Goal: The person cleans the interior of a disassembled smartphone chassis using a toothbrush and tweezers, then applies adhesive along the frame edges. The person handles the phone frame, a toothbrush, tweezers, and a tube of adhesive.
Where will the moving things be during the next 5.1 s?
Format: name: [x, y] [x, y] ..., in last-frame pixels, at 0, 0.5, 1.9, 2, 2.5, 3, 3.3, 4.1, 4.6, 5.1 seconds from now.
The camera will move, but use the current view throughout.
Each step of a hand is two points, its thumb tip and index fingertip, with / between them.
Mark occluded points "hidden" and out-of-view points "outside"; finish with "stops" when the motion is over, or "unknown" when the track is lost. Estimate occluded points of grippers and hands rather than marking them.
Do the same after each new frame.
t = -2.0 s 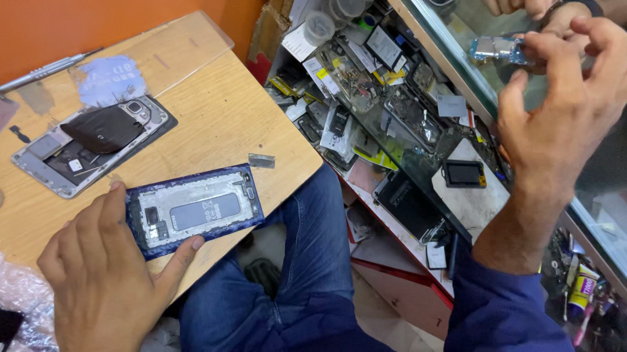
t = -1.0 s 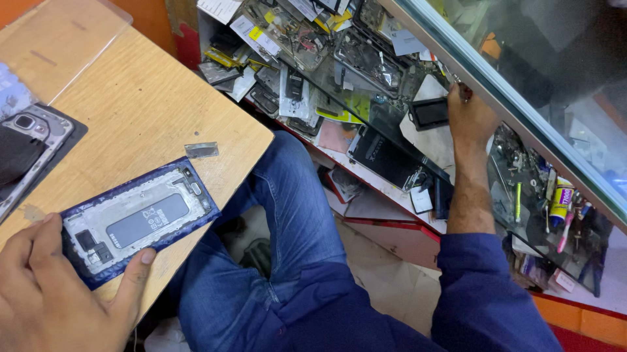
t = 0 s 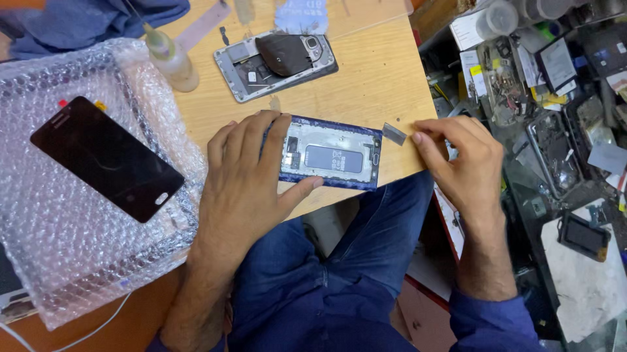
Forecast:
small razor blade: [394, 134] [385, 126] [363, 143] [363, 142] hidden hidden hidden [377, 170] [353, 163] [357, 175]
blue bubble wrap pad: [324, 156] [324, 156] [324, 156] [324, 156] [324, 156] [324, 156] [318, 155] [305, 148] [302, 150] [300, 150]
left hand: [318, 186]/[283, 118] [314, 186]/[274, 120] [312, 184]/[275, 121] [312, 184]/[275, 122] [312, 184]/[275, 122] [312, 183]/[274, 123] [310, 185]/[273, 123] [288, 156]/[280, 113] [334, 216]/[311, 155] [336, 214]/[310, 158]
right hand: [418, 134]/[424, 123] [394, 133]/[406, 122] [380, 140]/[364, 138] [379, 140]/[365, 137] [386, 138]/[366, 130] [385, 135]/[366, 125] [386, 129]/[368, 122] [384, 170]/[384, 160] [367, 163]/[358, 154] [373, 174]/[361, 170]

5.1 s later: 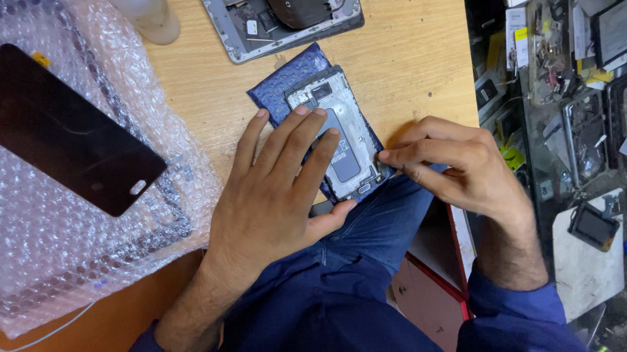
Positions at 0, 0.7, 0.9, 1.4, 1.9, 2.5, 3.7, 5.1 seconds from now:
right hand: [401, 165]/[387, 158] [406, 157]/[393, 156] [403, 155]/[395, 145] [403, 158]/[390, 152] [406, 157]/[388, 156] [402, 161]/[390, 156] [398, 161]/[382, 161] [396, 156]/[383, 154]

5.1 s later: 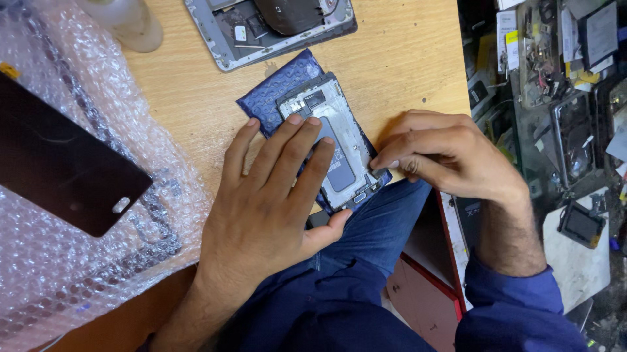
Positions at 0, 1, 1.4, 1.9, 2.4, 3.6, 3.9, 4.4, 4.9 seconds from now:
small razor blade: [379, 171] [417, 111] [417, 111] [417, 111] [417, 111] [417, 111] [410, 108] [412, 115] [386, 165]
small phone circuit board: hidden hidden hidden [618, 202] outside outside hidden hidden hidden
left hand: [347, 216]/[324, 148] [349, 207]/[341, 144] [336, 197]/[320, 142] [319, 199]/[306, 140] [332, 206]/[328, 140] [361, 217]/[351, 144] [359, 216]/[345, 143] [350, 215]/[333, 142] [350, 213]/[335, 141]
right hand: [396, 163]/[383, 162] [455, 141]/[461, 122] [624, 235]/outside [598, 194]/outside outside [604, 169]/[618, 163] [430, 118]/[425, 96] [420, 123]/[419, 103] [401, 168]/[387, 160]

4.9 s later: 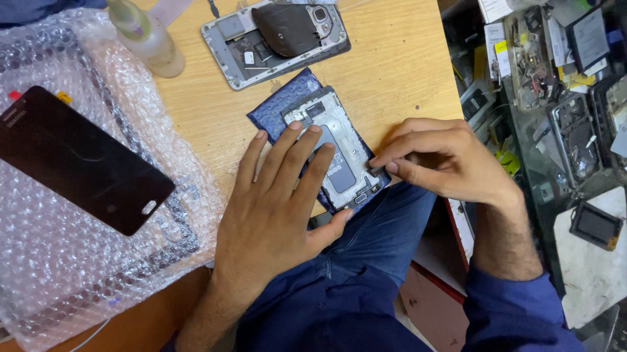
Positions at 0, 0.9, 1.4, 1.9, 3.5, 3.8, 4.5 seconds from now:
right hand: [392, 171]/[378, 165] [395, 170]/[380, 167] [392, 169]/[381, 163] [395, 173]/[384, 165] [240, 219]/[232, 220] [330, 193]/[320, 192] [393, 178]/[381, 173]

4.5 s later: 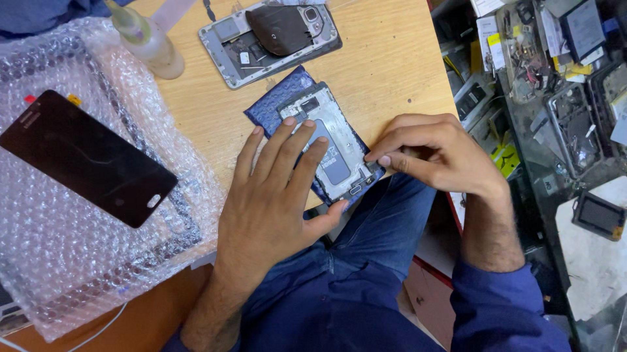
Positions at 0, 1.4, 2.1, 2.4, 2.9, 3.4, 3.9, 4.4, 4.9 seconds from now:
small razor blade: [372, 165] [366, 168] [377, 170] [419, 173] [366, 197] [356, 190] stops
left hand: [339, 207]/[320, 143] [339, 207]/[315, 143] [340, 206]/[314, 144] [342, 207]/[314, 142] [325, 200]/[315, 142] stops
right hand: [385, 162]/[374, 157] [378, 164]/[367, 161] [387, 165]/[377, 161] [421, 173]/[426, 160] [372, 203]/[380, 189] [358, 186]/[364, 174] [361, 194]/[365, 186] stops

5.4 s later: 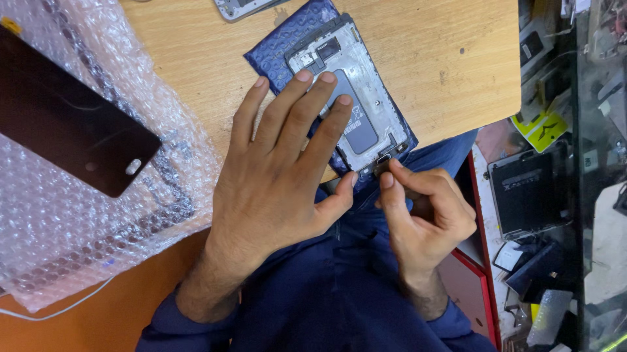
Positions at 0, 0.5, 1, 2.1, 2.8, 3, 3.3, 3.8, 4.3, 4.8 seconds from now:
small razor blade: [381, 169] [377, 161] [369, 167] [361, 173] [360, 165] [354, 168] [346, 166] stops
left hand: [352, 177]/[343, 102] [351, 176]/[341, 104] [346, 177]/[340, 103] [342, 170]/[340, 103] [340, 168]/[340, 102] [339, 166]/[339, 104] [334, 166]/[338, 103] stops
right hand: [389, 171]/[397, 164] [384, 166]/[390, 155] [378, 169]/[384, 158] [372, 175]/[378, 164] [376, 169]/[370, 149] [370, 167]/[358, 150] [362, 166]/[356, 151] stops

